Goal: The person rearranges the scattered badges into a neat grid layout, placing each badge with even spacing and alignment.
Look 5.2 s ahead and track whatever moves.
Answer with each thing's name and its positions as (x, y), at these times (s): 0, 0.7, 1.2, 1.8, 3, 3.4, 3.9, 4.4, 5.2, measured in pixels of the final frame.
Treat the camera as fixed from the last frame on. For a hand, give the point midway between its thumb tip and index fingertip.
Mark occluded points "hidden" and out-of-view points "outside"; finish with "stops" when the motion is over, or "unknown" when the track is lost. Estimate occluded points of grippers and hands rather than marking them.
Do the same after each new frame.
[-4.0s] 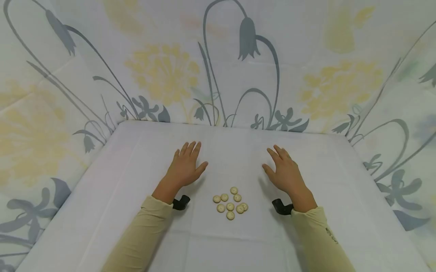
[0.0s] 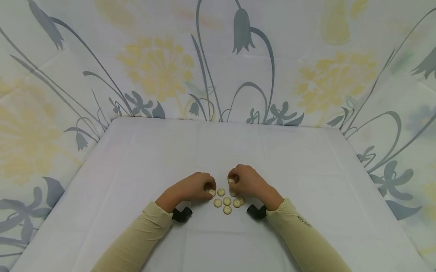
round cream badge: (232, 181) (238, 165) (244, 157) (245, 154) stops
right hand: (231, 182) (239, 166) (245, 156) (246, 153) (246, 152) (247, 153) (247, 152) (246, 152) (243, 161)

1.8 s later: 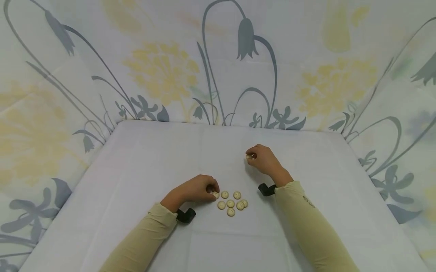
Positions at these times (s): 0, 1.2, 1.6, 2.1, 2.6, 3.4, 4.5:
right hand: (249, 156) (249, 155) (250, 156) (249, 155) (249, 155) (246, 164) (240, 180)

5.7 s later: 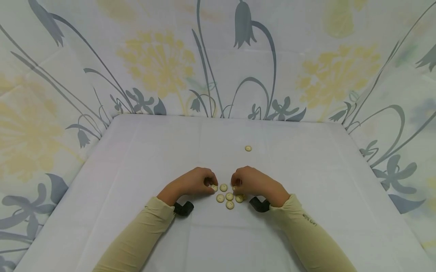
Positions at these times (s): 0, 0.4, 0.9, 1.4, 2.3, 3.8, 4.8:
round cream badge: (235, 188) (235, 188) (235, 180) (238, 171) (240, 156) (239, 146) (238, 147)
right hand: (235, 189) (235, 188) (236, 181) (238, 172) (239, 157) (240, 147) (239, 147)

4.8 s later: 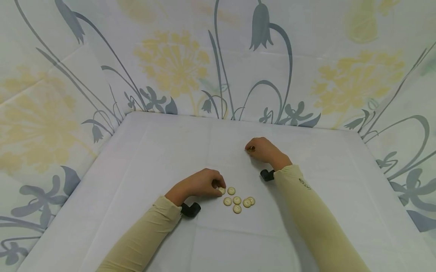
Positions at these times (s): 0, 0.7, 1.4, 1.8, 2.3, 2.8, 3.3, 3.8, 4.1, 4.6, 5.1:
right hand: (249, 150) (248, 150) (250, 156) (250, 162) (246, 168) (241, 173) (236, 180) (232, 187) (232, 190) stops

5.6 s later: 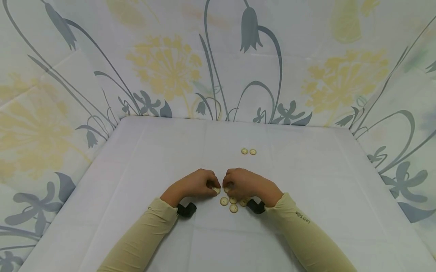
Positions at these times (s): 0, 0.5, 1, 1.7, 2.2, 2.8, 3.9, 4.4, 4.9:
round cream badge: (227, 190) (228, 181) (231, 172) (236, 163) (237, 159) (237, 154) (235, 150) stops
right hand: (228, 190) (229, 182) (231, 174) (237, 165) (237, 161) (239, 155) (236, 151) stops

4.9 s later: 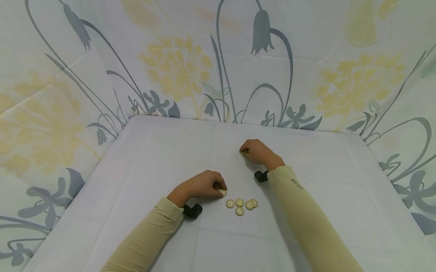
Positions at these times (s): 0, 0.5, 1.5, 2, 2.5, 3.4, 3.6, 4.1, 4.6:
right hand: (243, 153) (244, 152) (250, 157) (251, 166) (251, 176) (252, 194) (252, 199) (251, 203) (252, 205)

